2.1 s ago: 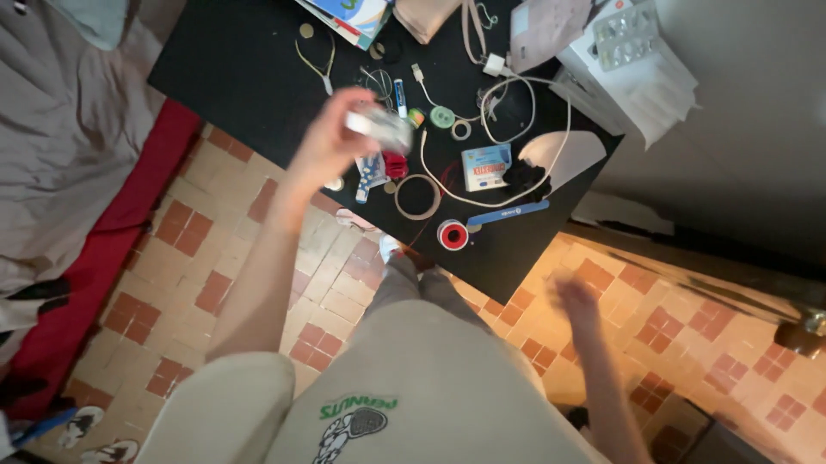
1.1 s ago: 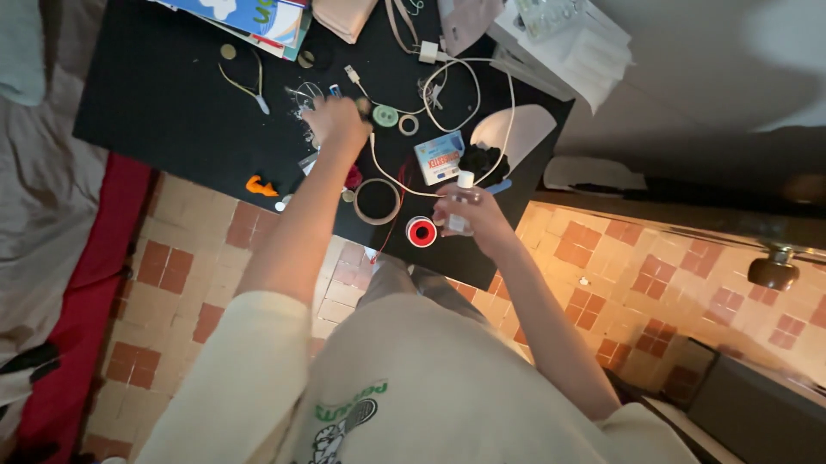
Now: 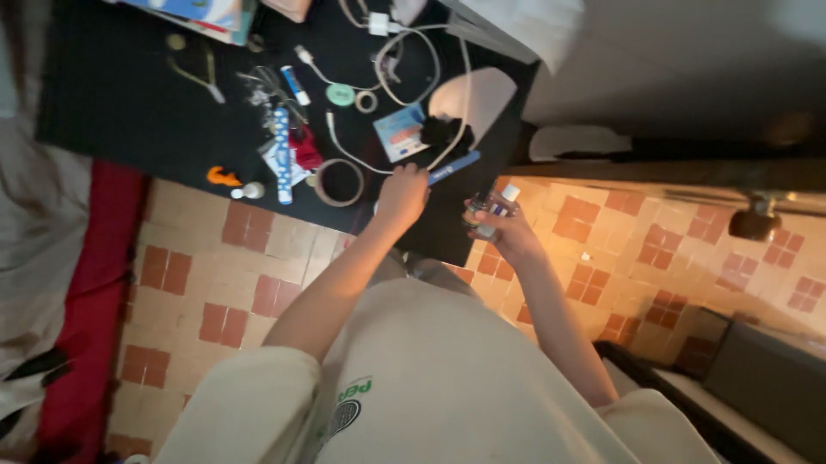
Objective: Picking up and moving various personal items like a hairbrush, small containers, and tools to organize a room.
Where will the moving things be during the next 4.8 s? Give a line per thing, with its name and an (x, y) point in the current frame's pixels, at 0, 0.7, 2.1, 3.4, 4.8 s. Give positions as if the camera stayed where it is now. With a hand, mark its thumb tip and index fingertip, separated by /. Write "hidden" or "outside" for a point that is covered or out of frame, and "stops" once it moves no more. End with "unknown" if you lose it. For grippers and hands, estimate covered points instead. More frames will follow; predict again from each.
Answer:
clear bottle with white cap: (494, 213) (497, 228) (524, 274) outside outside
nail polish with black cap: (476, 209) (478, 231) (511, 250) outside outside
red and white tape roll: (381, 208) hidden (451, 224) outside outside
blue nail file: (448, 169) (435, 171) (480, 216) outside outside
left hand: (427, 189)/(422, 180) (413, 189)/(413, 182) (439, 245)/(470, 204) outside outside
right hand: (471, 214)/(478, 196) (472, 234)/(476, 215) (499, 268)/(513, 248) outside outside

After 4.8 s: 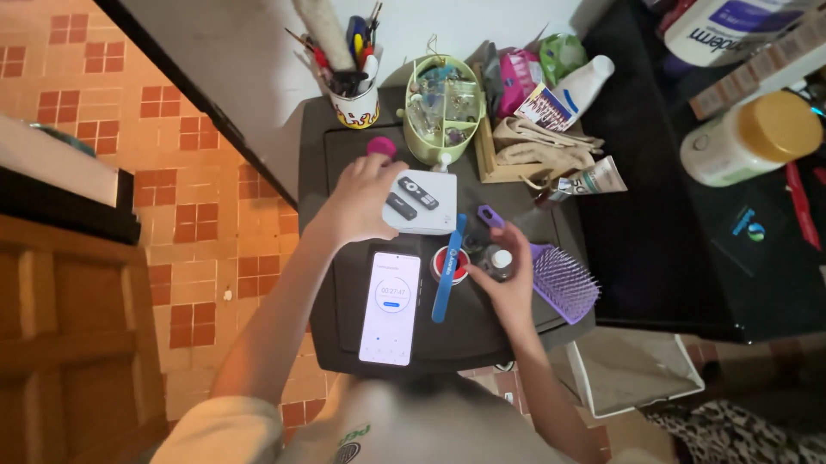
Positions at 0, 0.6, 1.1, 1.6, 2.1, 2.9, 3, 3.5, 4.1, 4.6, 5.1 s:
white product box: (421, 202) (713, 265) outside outside outside hidden hidden hidden hidden hidden hidden
red lip tint with white cap: (552, 193) (552, 193) (552, 193) (552, 193) (552, 193) (552, 193) (552, 193) (556, 190) (522, 190) (471, 191) (471, 191)
white sunscreen tube: (592, 179) (592, 179) (592, 179) (592, 179) (592, 179) (592, 179) (592, 179) (588, 180) (552, 195) (532, 197) (525, 193)
left hand: (393, 237)/(405, 171) (641, 271)/(705, 204) outside outside outside (463, 219)/(468, 201) (472, 211)/(480, 194) (555, 198)/(559, 181) (527, 198)/(525, 180) (420, 141)/(419, 141) (440, 156)/(444, 141)
right hand: (462, 269)/(509, 224) (676, 292)/(768, 258) outside outside outside (547, 239)/(551, 219) (551, 227)/(560, 206) (582, 194)/(599, 180) (555, 197)/(561, 190) (535, 195)/(541, 188) (526, 193)/(532, 186)

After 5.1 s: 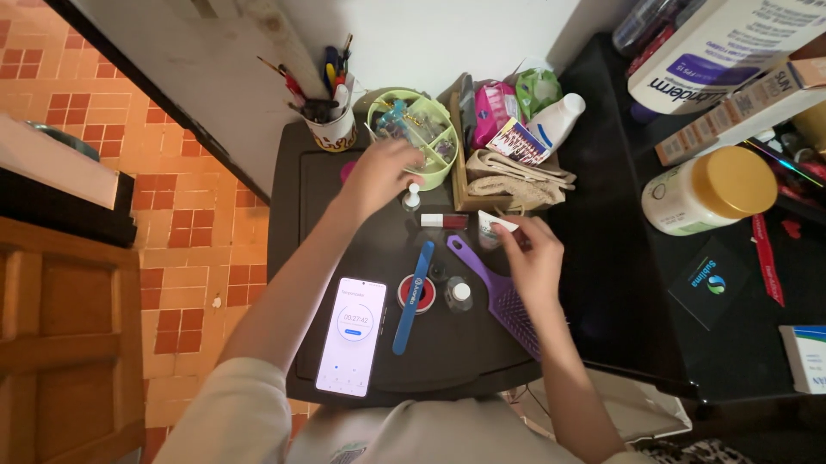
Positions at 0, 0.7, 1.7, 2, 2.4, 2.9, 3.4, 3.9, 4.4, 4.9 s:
round green organizer: (413, 137) (408, 136) (504, 211) (518, 315) (516, 463) outside (413, 446) (407, 462) hidden hidden
dark plastic drawer: hidden hidden hidden hidden (417, 404) (419, 425) (427, 459) (426, 447) (420, 397) (419, 401)
left hand: (417, 184)/(420, 169) (399, 172)/(395, 163) (468, 265)/(479, 261) (475, 453)/(487, 446) (407, 392)/(398, 392) outside outside outside (415, 416)/(412, 406) (404, 427)/(399, 409)
right hand: (493, 228)/(500, 221) (493, 228)/(506, 214) (555, 264)/(538, 225) (552, 370)/(544, 317) outside/(556, 440) outside/(527, 458) (452, 446)/(434, 412) (452, 415)/(452, 379) (500, 400)/(490, 392) (507, 346)/(502, 339)

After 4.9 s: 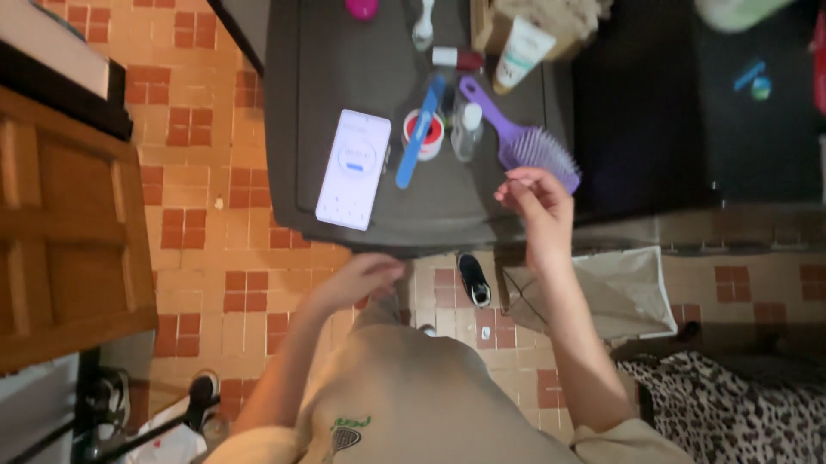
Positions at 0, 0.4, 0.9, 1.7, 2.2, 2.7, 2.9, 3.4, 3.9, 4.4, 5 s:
nail polish with black cap: (447, 98) (447, 98) (447, 98) (447, 98) (447, 98) (447, 98) (447, 98) (447, 98) (447, 98) (447, 98) (442, 67)
red lip tint with white cap: (457, 58) (457, 58) (457, 58) (457, 58) (440, 58) outside outside outside outside stops
white sunscreen tube: (521, 54) (521, 54) (506, 29) outside outside stops
small dropper bottle: (423, 26) (423, 26) (424, 26) outside (415, 8) outside outside outside outside outside outside
left hand: (403, 269)/(399, 261) (397, 119)/(398, 103) (431, 33)/(431, 18) outside (420, 14)/outside (407, 1)/outside outside outside outside outside (457, 72)/(464, 45)
right hand: (515, 181)/(510, 174) (533, 97)/(545, 83) (517, 22)/(527, 10) outside (444, 75)/(434, 51) outside outside outside outside outside (466, 122)/(473, 74)

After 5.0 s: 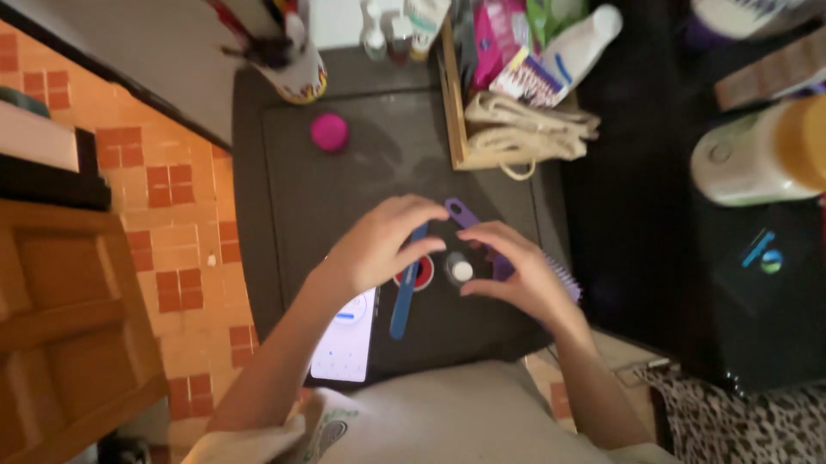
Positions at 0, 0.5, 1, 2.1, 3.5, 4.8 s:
clear bottle with white cap: (458, 268) (472, 260) (467, 230) (371, 90) (328, 51) (328, 51)
nail polish with black cap: (425, 220) (419, 195) (351, 37) hidden (353, 47) (353, 47)
blue nail file: (408, 281) (408, 281) (408, 281) (408, 281) (408, 281) (421, 232)
small round pink container: (329, 131) (329, 131) (329, 131) hidden (329, 131) (307, 188)
purple hairbrush: (516, 262) (516, 262) (516, 262) (516, 262) (510, 267) (535, 220)
left hand: (444, 240)/(447, 209) (413, 182)/(416, 161) (349, 63)/(347, 19) (379, 90)/(370, 76) (340, 165)/(343, 131) (421, 278)/(411, 217)
right hand: (459, 292)/(461, 237) (470, 274)/(471, 240) (466, 246)/(472, 208) (462, 206)/(462, 183) (486, 243)/(494, 223) (538, 303)/(517, 277)

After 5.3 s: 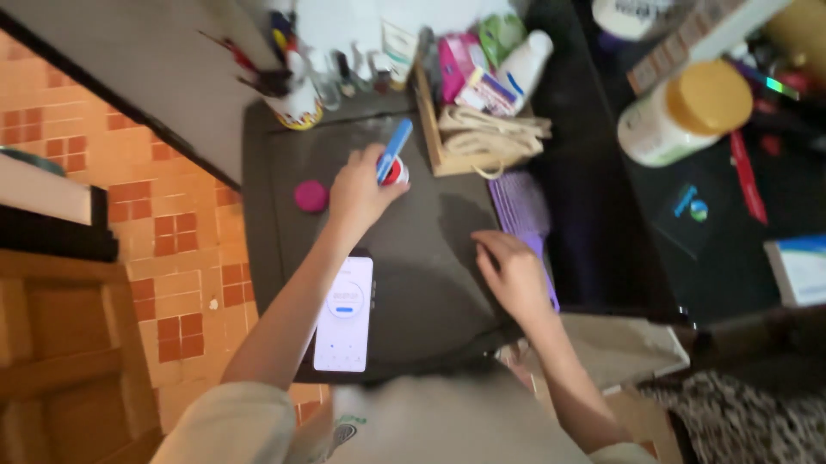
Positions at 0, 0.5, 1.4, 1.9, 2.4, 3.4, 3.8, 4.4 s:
red and white tape roll: (394, 173) (389, 126) stops
blue nail file: (392, 150) (378, 105) (205, 10) (221, 33) (191, 25) (241, 41) (252, 62) (224, 40)
left hand: (405, 192)/(386, 154) (369, 137)/(368, 121) (205, 12)/outside (230, 20)/outside (188, 16)/outside (240, 14)/outside (257, 49)/(235, 20) (240, 42)/(217, 21)
right hand: (480, 248)/(470, 238) (460, 229)/(450, 221) (275, 13)/outside (249, 14)/outside outside (277, 20)/(248, 12) (253, 50)/(232, 19) (280, 74)/(277, 63)

